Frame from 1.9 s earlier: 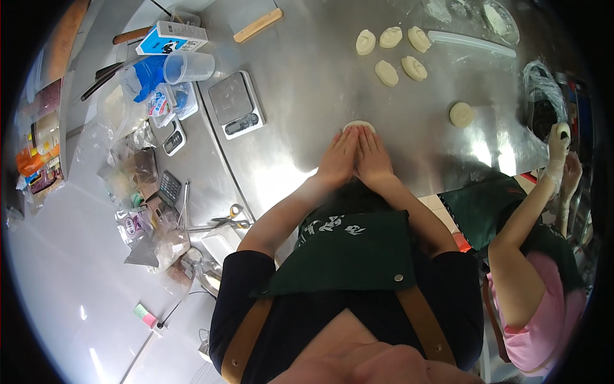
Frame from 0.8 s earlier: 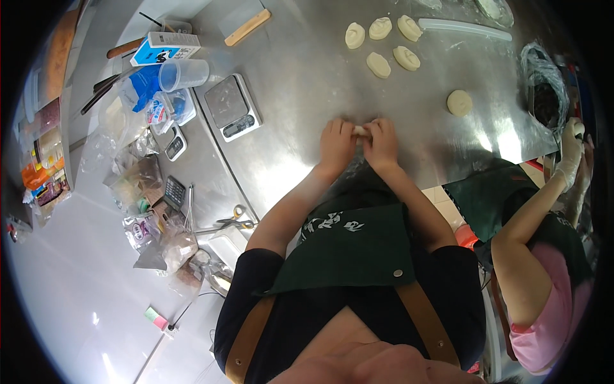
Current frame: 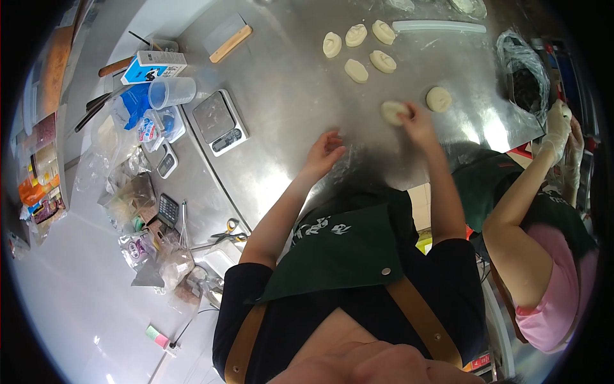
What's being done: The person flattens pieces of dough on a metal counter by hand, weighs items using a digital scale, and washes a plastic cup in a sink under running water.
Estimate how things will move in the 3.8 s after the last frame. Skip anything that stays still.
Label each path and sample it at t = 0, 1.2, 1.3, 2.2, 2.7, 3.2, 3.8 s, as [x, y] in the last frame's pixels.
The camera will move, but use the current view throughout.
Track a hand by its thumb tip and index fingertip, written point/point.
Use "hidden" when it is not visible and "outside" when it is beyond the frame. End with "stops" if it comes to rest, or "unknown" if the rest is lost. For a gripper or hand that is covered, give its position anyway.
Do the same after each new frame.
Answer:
pale dough piece: [394, 112] [430, 62] stops
pale dough piece: [383, 61] [383, 69] [389, 78] [320, 137] stops
left hand: [343, 149]/[338, 133] [315, 168]/[312, 161] [311, 171]/[307, 163] [317, 156]/[305, 128] [315, 153]/[311, 124] [319, 162]/[316, 138] [327, 161]/[318, 136]
right hand: [400, 115]/[401, 106] [381, 75]/[380, 62] [381, 88]/[381, 74] [329, 157]/[333, 126] [329, 154]/[328, 124] [331, 159]/[321, 139] [329, 159]/[321, 135]

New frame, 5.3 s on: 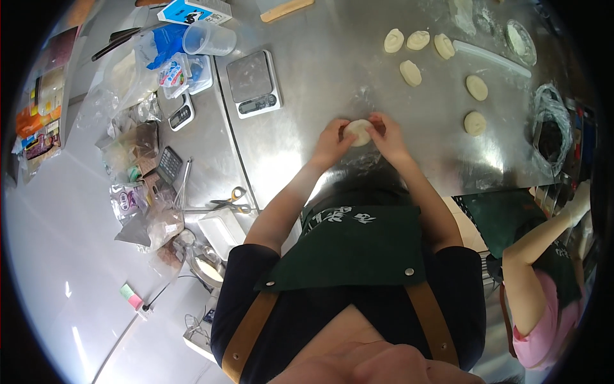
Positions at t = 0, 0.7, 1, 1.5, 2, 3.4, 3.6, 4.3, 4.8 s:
pale dough piece: [358, 132] [361, 127] [362, 126] [360, 127] [361, 127] [363, 144] [409, 124] [450, 98] [450, 98]
pale dough piece: [411, 73] [411, 73] [411, 73] [411, 73] [411, 73] [411, 73] [411, 73] [408, 69] [356, 100]
left hand: [354, 142]/[349, 126] [356, 151]/[362, 125] [358, 152]/[363, 124] [336, 147]/[329, 115] [336, 145]/[334, 115] [355, 141]/[353, 131] [355, 136]/[352, 122] [347, 150]/[346, 142] [336, 146]/[334, 138]
right hand: [366, 133]/[367, 121] [364, 157]/[363, 136] [361, 158]/[362, 134] [351, 157]/[355, 125] [352, 159]/[355, 127] [368, 142]/[368, 133] [409, 125]/[411, 117] [399, 75]/[406, 60] [362, 108]/[354, 93]

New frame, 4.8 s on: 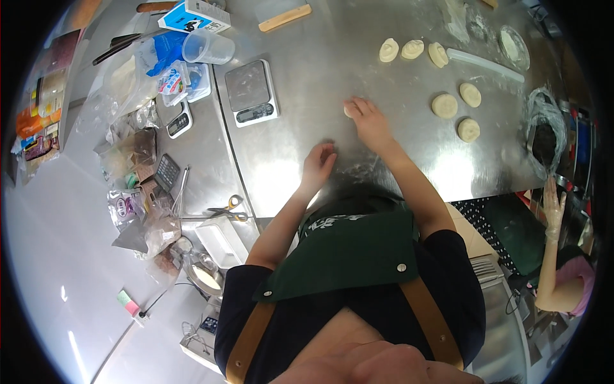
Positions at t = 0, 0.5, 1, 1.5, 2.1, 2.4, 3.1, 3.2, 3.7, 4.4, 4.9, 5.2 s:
pale dough piece: [352, 109] [361, 133] [360, 133] [358, 132] [358, 130] [358, 130] [359, 130] [359, 129] [360, 131] [359, 131] [360, 131] [361, 150]
left hand: [332, 155]/[330, 146] [350, 150]/[349, 124] [354, 150]/[352, 118] [353, 155]/[359, 131] [357, 154]/[359, 129] [359, 153]/[360, 127] [361, 159]/[357, 130] [362, 158]/[358, 128] [359, 160]/[357, 133] [343, 129]/[341, 110] [355, 132]/[352, 125] [351, 150]/[350, 141]
right hand: [358, 117]/[350, 103] [372, 139]/[367, 120] [363, 150]/[373, 123] [365, 154]/[361, 133] [359, 158]/[360, 133] [359, 155]/[362, 127] [360, 158]/[360, 131] [359, 157]/[360, 128] [358, 163]/[360, 134] [356, 161]/[357, 137] [366, 136]/[370, 129] [361, 154]/[365, 142]

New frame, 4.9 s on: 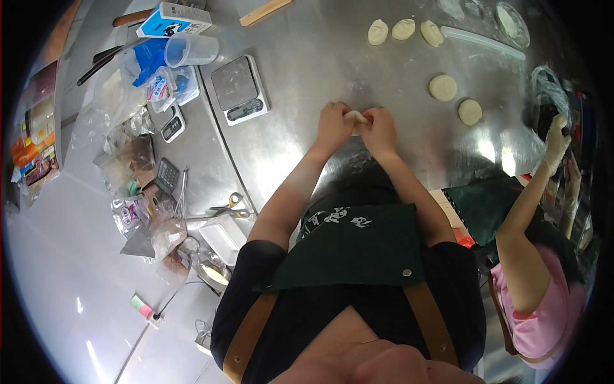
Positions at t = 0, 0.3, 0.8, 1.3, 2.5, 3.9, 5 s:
pale dough piece: [356, 119] [358, 139] [417, 99] [462, 71] [466, 74] stops
pale dough piece: [432, 34] [432, 34] [432, 34] [432, 34] [366, 135] stops
left hand: [351, 119]/[348, 113] [348, 139]/[345, 130] [342, 137]/[338, 127] [333, 147]/[329, 140] [348, 156]/[346, 127] [364, 159]/[368, 134] [363, 162]/[367, 138]
right hand: [363, 123]/[366, 115] [358, 143]/[362, 130] [420, 100]/[425, 92] [457, 60]/[468, 52] [375, 149]/[378, 125] [372, 158]/[372, 134] [370, 160]/[371, 135]

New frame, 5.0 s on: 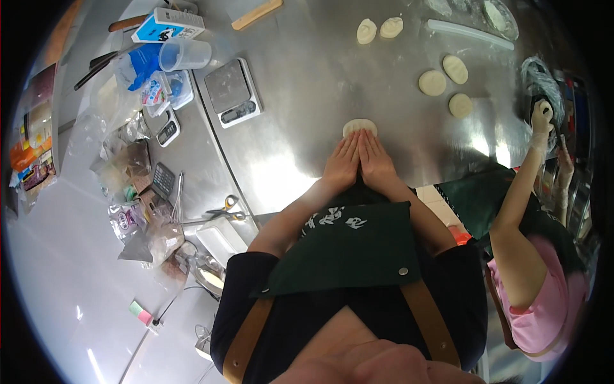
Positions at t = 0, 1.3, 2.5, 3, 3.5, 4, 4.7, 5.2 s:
pale dough piece: [360, 131] [357, 130] [417, 50] [422, 48] stops
pale dough piece: [391, 28] [391, 28] [391, 28] [390, 31] [373, 57] [350, 103] stops
left hand: [356, 160]/[359, 136] [353, 129]/[348, 122] [330, 144]/[328, 139] [322, 149]/[320, 144] [320, 152]/[318, 147] [339, 133]/[329, 108] [350, 126]/[351, 101] [352, 125]/[349, 99]
right hand: [363, 158]/[363, 133] [362, 131]/[366, 121] [415, 52]/[419, 45] [395, 36]/[382, 22] [380, 65]/[374, 56] [363, 116]/[366, 90] [363, 123]/[354, 101] [359, 123]/[352, 98]

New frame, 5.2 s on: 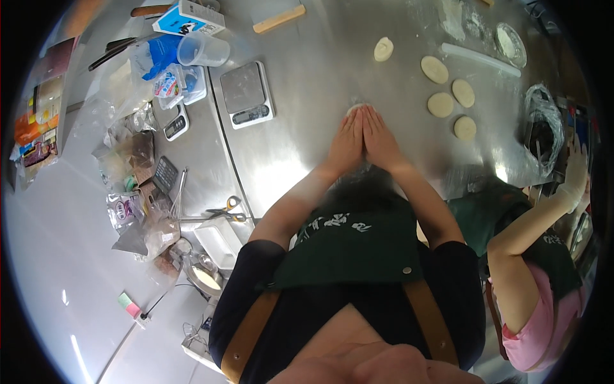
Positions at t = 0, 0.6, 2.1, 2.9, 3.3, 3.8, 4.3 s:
pale dough piece: [360, 115] [361, 116] [361, 117] [362, 159] [362, 171] [364, 171] [377, 160]
left hand: [360, 138]/[359, 113] [360, 141]/[357, 115] [355, 114]/[349, 107] [353, 159]/[350, 146] [355, 173]/[351, 164] [357, 172]/[353, 165] [375, 186]/[378, 175]
right hand: [367, 137]/[363, 112] [364, 141]/[361, 116] [366, 114]/[368, 105] [376, 161]/[379, 148] [367, 170]/[370, 161] [371, 168]/[376, 162] [400, 147]/[371, 146]

